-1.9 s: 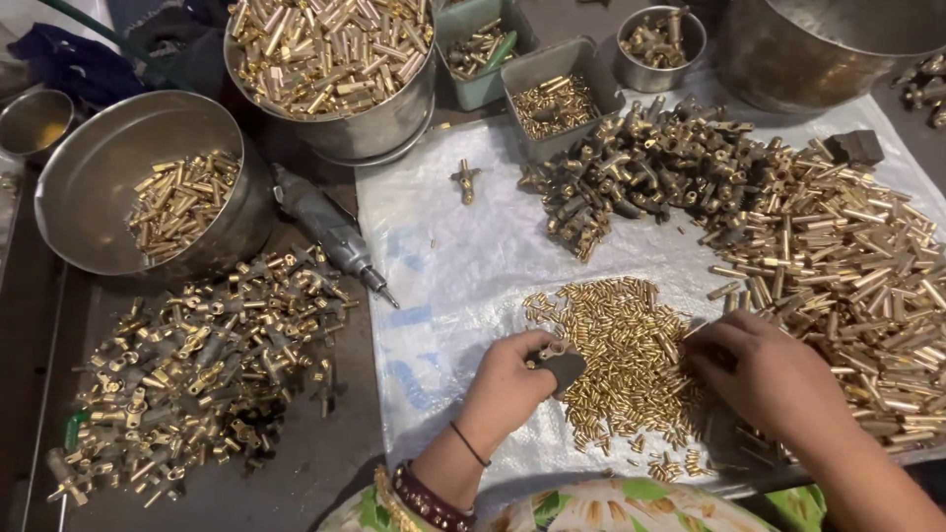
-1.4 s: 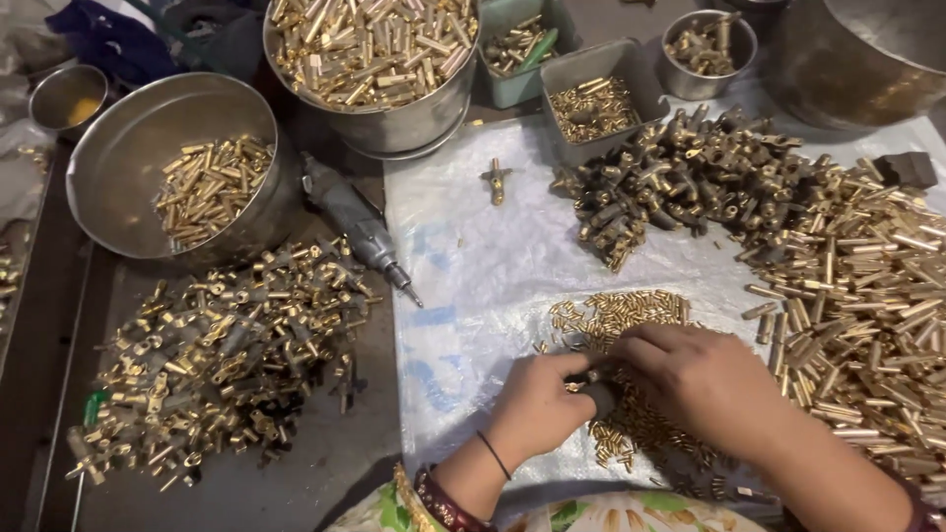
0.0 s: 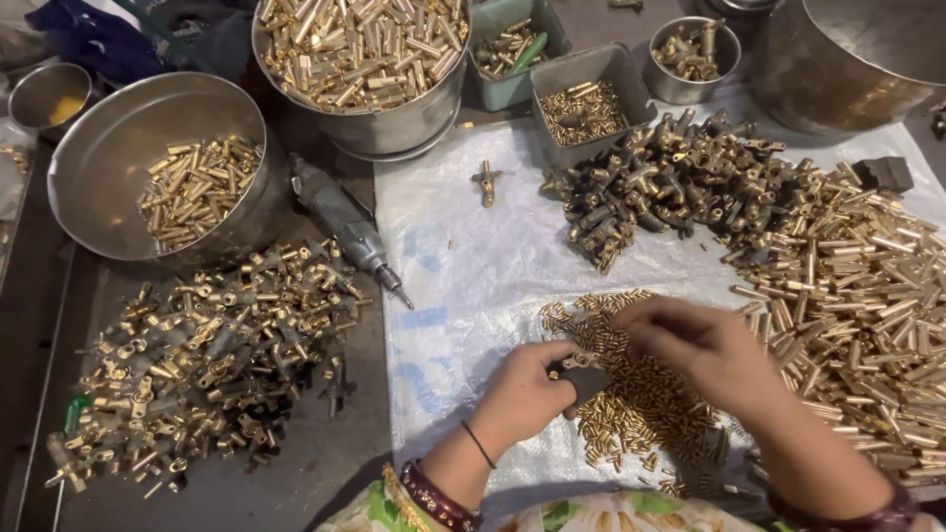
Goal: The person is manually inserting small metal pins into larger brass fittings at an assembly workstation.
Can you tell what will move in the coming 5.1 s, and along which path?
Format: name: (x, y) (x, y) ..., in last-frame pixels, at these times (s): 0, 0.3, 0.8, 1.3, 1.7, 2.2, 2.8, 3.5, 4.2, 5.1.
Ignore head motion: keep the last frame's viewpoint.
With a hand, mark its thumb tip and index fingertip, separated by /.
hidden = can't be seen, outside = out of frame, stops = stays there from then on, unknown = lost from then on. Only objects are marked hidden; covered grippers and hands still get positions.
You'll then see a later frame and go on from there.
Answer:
bunch of brass fittings: (575, 364) (587, 379) (627, 465) (568, 355) (580, 368) (575, 370) (622, 473) (546, 388) (552, 386) (537, 349)
left hand: (585, 384)/(597, 371) (586, 402)/(607, 381) (625, 495)/(645, 470) (577, 379)/(593, 353) (601, 388)/(602, 371) (598, 395)/(596, 375) (634, 509)/(657, 489) (536, 324)/(569, 360) (544, 333)/(576, 357) (548, 333)/(561, 321)
right hand: (639, 333)/(624, 313) (612, 302)/(605, 285) (558, 359)/(548, 336) (604, 349)/(596, 334) (618, 344)/(605, 330) (603, 365)/(595, 354) (526, 352)/(515, 331) (583, 366)/(575, 344) (582, 366)/(586, 353) (643, 294)/(644, 288)

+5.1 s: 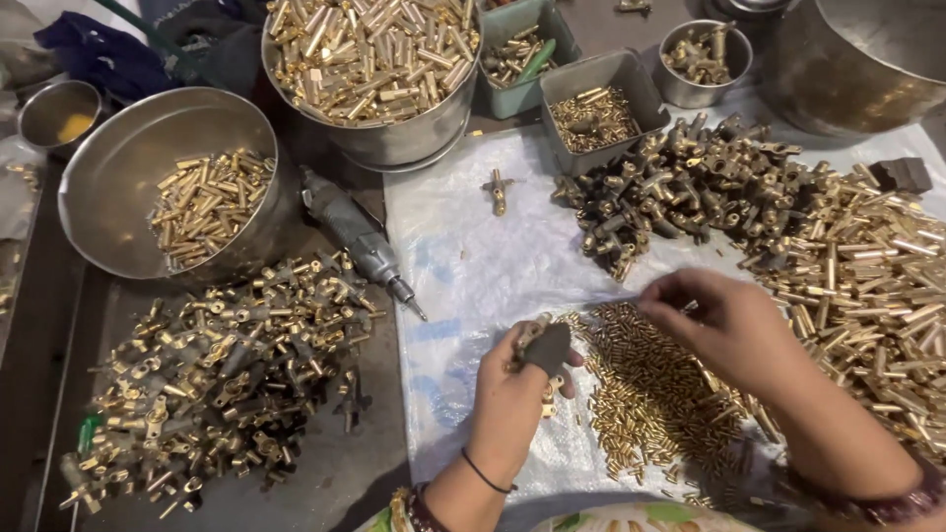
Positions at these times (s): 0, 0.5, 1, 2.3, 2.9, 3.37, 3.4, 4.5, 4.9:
bunch of brass fittings: (541, 362) (571, 405) (604, 394) (589, 393) (599, 402) (581, 425) (580, 425) (552, 402) (552, 396)
left hand: (552, 347)/(565, 333) (574, 374)/(603, 355) (622, 415)/(626, 378) (621, 409)/(632, 381) (614, 423)/(620, 390) (611, 410)/(623, 404) (608, 408)/(620, 396) (541, 358)/(561, 354) (550, 357)/(571, 358)
right hand: (646, 304)/(647, 297) (691, 409)/(693, 383) (664, 395)/(656, 377) (704, 319)/(710, 308) (629, 381)/(625, 372) (639, 398)/(624, 373) (639, 387)/(623, 365) (585, 378)/(581, 355) (598, 391)/(598, 369)

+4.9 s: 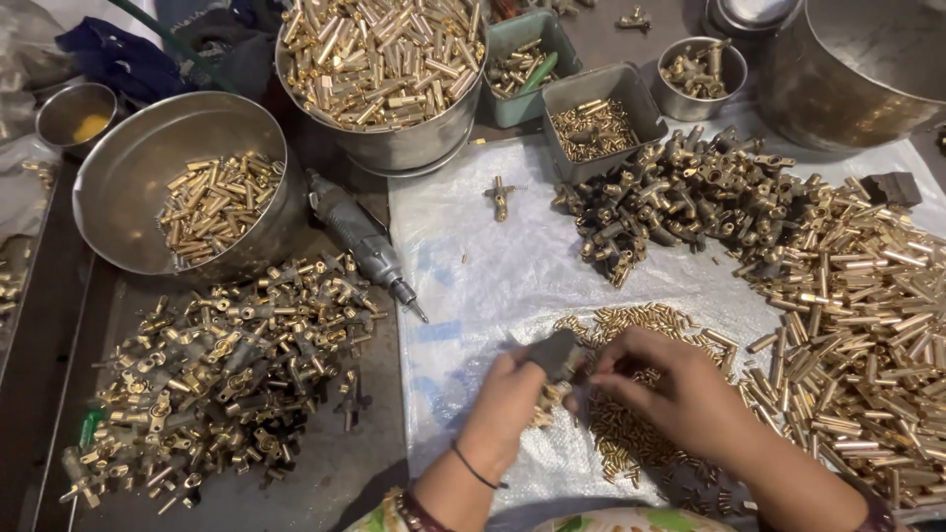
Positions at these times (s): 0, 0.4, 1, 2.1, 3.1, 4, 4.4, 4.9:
cross-shaped brass fitting: (500, 197) (500, 197) (500, 197) (500, 197) (500, 197) (500, 197) (574, 451) (236, 331)
left hand: (553, 357)/(573, 359) (271, 323)/(246, 289) (499, 245)/(499, 215) (529, 221)/(538, 175) (585, 287)/(588, 234) (532, 412)/(546, 395) (541, 479)/(555, 434) (253, 364)/(231, 306)
right hand: (600, 391)/(600, 370) (737, 325)/(735, 315) (695, 399)/(701, 385) (692, 392)/(695, 383) (697, 385)/(698, 372) (610, 390)/(595, 348) (654, 350)/(656, 327) (614, 398)/(590, 370)

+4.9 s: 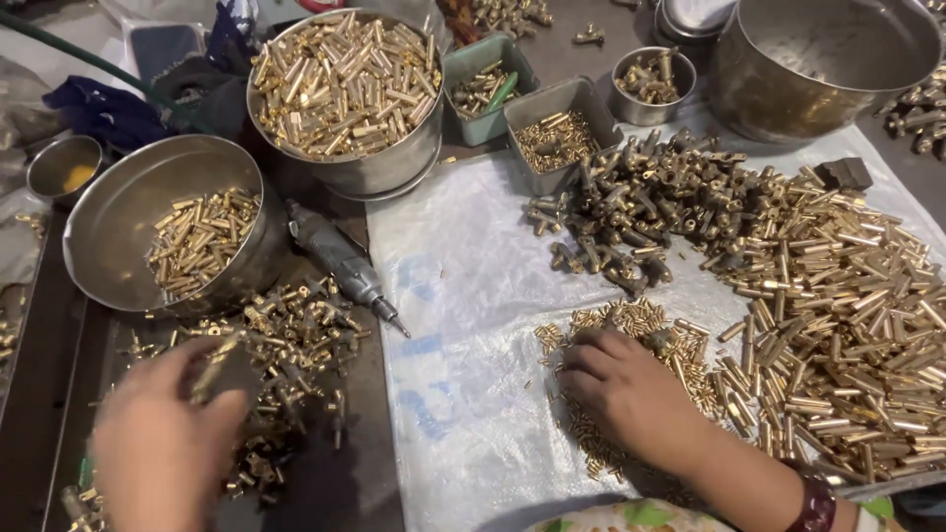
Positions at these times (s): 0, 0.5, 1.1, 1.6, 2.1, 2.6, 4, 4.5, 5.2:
bunch of dark brass fittings: hidden hidden (600, 344) (618, 409) (576, 376) (599, 395) (539, 377) (540, 383) (545, 389)
left hand: (231, 398)/(206, 342) (564, 336)/(613, 311) (574, 329)/(617, 329) (623, 434)/(639, 401) (605, 392)/(614, 370) (605, 426)/(618, 395) (515, 332)/(555, 378) (519, 327)/(546, 349) (548, 345)/(554, 386)
right hand: (587, 402)/(562, 376) (690, 316)/(682, 291) (694, 356)/(686, 333) (652, 413)/(644, 397) (715, 286)/(715, 270) (641, 385)/(632, 370) (598, 297)/(598, 284) (563, 379)/(551, 358) (565, 276)/(552, 245)

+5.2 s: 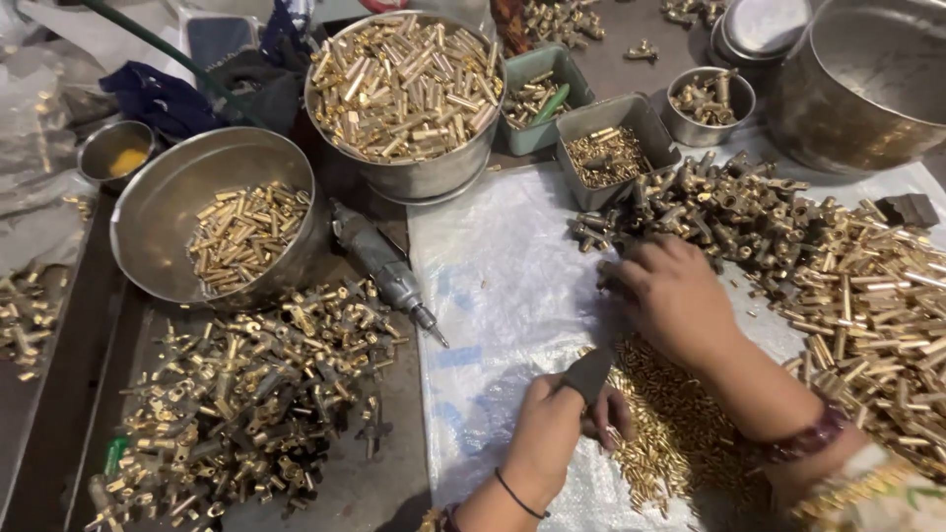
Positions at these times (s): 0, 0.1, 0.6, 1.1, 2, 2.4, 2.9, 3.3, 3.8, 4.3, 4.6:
bunch of dark brass fittings: (594, 414) (602, 403) (582, 378) (598, 383) (621, 400) (602, 382) (607, 382) (627, 397) (620, 431) (595, 407) (579, 392)
left hand: (601, 368)/(603, 411) (592, 360)/(617, 383) (618, 393)/(615, 362) (624, 400)/(633, 379) (628, 419)/(637, 379) (633, 394)/(637, 362) (629, 395)/(629, 373) (649, 419)/(636, 398) (636, 429)/(644, 412) (599, 368)/(619, 388) (573, 338)/(603, 375)
right hand: (622, 297)/(611, 264) (620, 293)/(624, 271) (658, 312)/(660, 294) (642, 320)/(650, 299) (662, 413)/(651, 392) (808, 330)/(798, 300) (786, 311)/(807, 296) (663, 371)/(652, 355) (658, 400)/(640, 368) (614, 296)/(609, 286) (616, 344)/(607, 327)

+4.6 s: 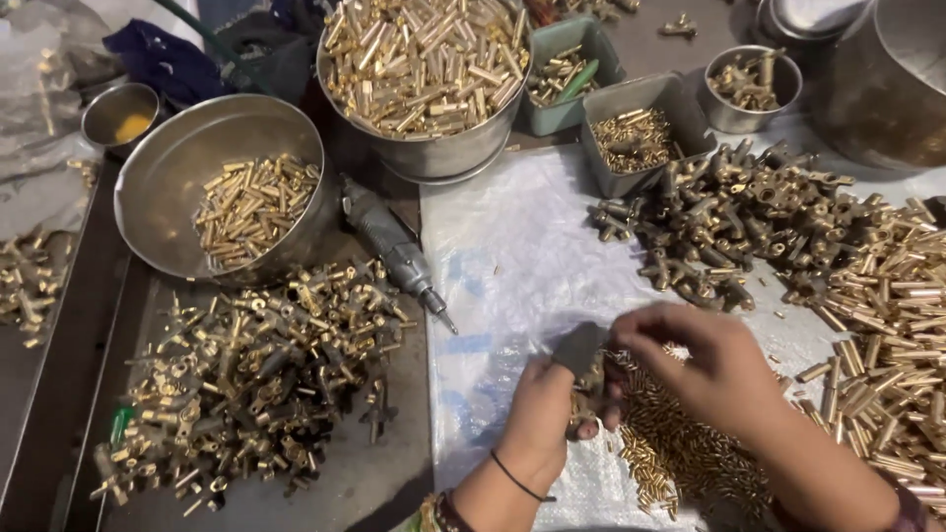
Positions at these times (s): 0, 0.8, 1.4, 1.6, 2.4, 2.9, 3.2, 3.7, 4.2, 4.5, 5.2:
bunch of dark brass fittings: (588, 396) (603, 420) (607, 400) (601, 396) (619, 393) (603, 369) (604, 364) (594, 372) (617, 397) (616, 402) (607, 380)
left hand: (585, 340)/(614, 380) (618, 384)/(637, 420) (642, 412)/(636, 390) (632, 406)/(636, 385) (610, 426)/(615, 385) (615, 394)/(612, 370) (623, 390)/(621, 355) (616, 396)/(620, 368) (648, 412)/(638, 396) (650, 417)/(644, 399) (632, 408)/(644, 381)
right hand: (629, 348)/(620, 331) (732, 318)/(751, 287) (705, 338)/(715, 317) (717, 348)/(730, 334) (852, 337)/(869, 304) (803, 393)/(803, 353) (739, 395)/(762, 331) (827, 364)/(840, 343) (780, 336)/(825, 332) (736, 349)/(740, 332) (766, 321)/(760, 313)

